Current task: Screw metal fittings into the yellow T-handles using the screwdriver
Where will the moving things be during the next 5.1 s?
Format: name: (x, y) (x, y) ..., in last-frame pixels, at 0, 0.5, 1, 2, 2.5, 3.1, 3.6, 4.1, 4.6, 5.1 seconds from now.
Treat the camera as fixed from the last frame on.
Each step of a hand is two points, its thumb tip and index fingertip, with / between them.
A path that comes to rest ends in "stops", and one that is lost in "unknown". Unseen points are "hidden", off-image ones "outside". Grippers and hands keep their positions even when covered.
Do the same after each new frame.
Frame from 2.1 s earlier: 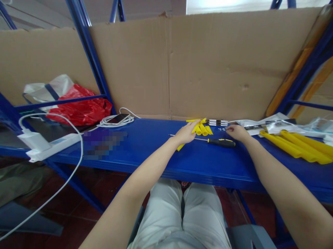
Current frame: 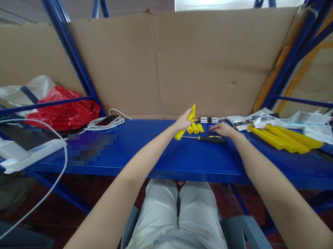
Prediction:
yellow T-handle: (186, 124) (187, 125) (188, 128) (190, 129) (191, 130) (191, 130) (191, 130) (192, 130) stops
left hand: (192, 122)/(193, 108) (181, 131)/(191, 119) (182, 133)/(193, 122) (183, 133)/(195, 122) (184, 134)/(195, 123) (183, 134)/(197, 127) (184, 135)/(196, 127) (184, 134)/(196, 127) stops
right hand: (215, 130)/(208, 131) (215, 130)/(208, 130) (215, 129)/(209, 125) (215, 128)/(210, 126) (213, 127)/(209, 125) (213, 127)/(209, 127) (213, 129)/(208, 126) (212, 126)/(208, 125) (199, 126)/(199, 129) (201, 125)/(201, 128)

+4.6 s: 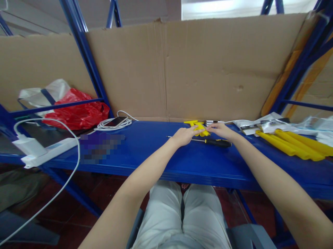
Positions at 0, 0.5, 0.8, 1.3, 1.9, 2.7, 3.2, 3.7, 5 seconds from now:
flat metal blade: hidden (207, 128) (218, 128) (229, 131) (228, 132) (227, 131) (226, 131) (226, 130) hidden
right hand: (205, 128)/(205, 132) (207, 128)/(206, 130) (217, 127)/(217, 128) (230, 131)/(232, 133) (229, 132)/(230, 134) (227, 133)/(228, 134) (224, 133)/(228, 136) (224, 130)/(228, 131) (208, 129)/(199, 124)

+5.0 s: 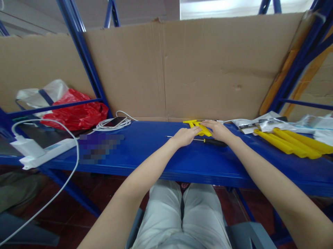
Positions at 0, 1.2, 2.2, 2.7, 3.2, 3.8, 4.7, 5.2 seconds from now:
yellow T-handle: (201, 131) (198, 130) (198, 130) (198, 130) (198, 131) (199, 130) (202, 127) (209, 123)
left hand: (193, 135)/(201, 130) (189, 134)/(197, 128) (189, 135)/(198, 129) (189, 134)/(197, 128) (190, 136)/(198, 129) (191, 135)/(199, 129) (194, 135)/(203, 125) (197, 133)/(204, 122)
right hand: (207, 128)/(198, 124) (213, 130)/(210, 129) (208, 132)/(204, 128) (204, 134)/(204, 133) unknown

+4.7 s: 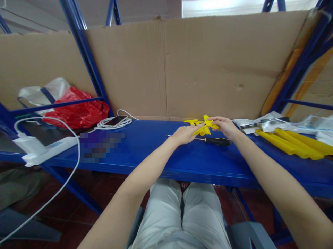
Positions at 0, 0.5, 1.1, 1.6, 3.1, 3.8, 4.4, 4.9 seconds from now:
yellow T-handle: (203, 127) (210, 122) (192, 120) (187, 123) stops
left hand: (195, 134)/(203, 124) (198, 133)/(205, 122) (190, 126)/(191, 118) (189, 129)/(189, 126) (196, 134)/(199, 130) (193, 133)/(194, 129) (195, 135)/(197, 131) (195, 135)/(197, 132)
right hand: (210, 123)/(208, 120) (222, 116)/(222, 115) (221, 115)/(221, 115) (217, 117)/(219, 118) (216, 119)/(216, 119) (215, 119)/(216, 120) stops

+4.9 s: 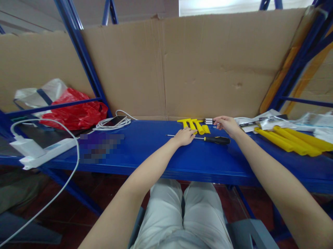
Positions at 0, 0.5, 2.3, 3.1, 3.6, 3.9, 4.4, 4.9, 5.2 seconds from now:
yellow T-handle: (274, 140) (274, 140) (274, 134) (261, 109) (219, 114) (208, 118) (203, 121) (205, 133) (203, 134)
black and white packaging card: hidden hidden (252, 121) (257, 99) (212, 110) (202, 116) (197, 116) stops
left hand: (194, 134)/(196, 131) (194, 134)/(196, 131) (195, 136)/(197, 133) (195, 135)/(197, 131) (197, 129)/(198, 119) (199, 128)/(201, 122) (204, 131)/(202, 123) (199, 124)/(201, 118) (199, 124)/(202, 118)
right hand: (213, 120)/(213, 120) (215, 119)/(214, 119) (257, 124)/(267, 122) (254, 113)/(258, 108) (218, 116)/(217, 112) (208, 121)/(206, 117) (202, 123)/(203, 109) (200, 122)/(201, 111) (202, 119)/(203, 119)

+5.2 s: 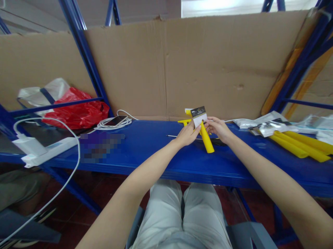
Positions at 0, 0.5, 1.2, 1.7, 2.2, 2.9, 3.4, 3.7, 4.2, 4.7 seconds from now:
yellow T-handle: (204, 135) (204, 123) (199, 127) (197, 126) (196, 125) (176, 120) (175, 128) (176, 130) (176, 131) (178, 132)
black and white packaging card: (199, 116) (198, 116) (195, 119) (196, 119) (193, 121) (205, 114) (220, 111) (217, 114) (217, 118) (212, 117)
left hand: (200, 125)/(203, 119) (196, 122)/(196, 114) (179, 115)/(184, 114) unknown
right hand: (203, 120)/(204, 120) (206, 119)/(209, 121) (207, 120)/(209, 124) (206, 119)/(210, 124) (202, 124)/(205, 126) (213, 113)/(219, 117) (226, 113)/(232, 113) (224, 113)/(227, 112) (225, 116)/(228, 114) (220, 115)/(219, 113)

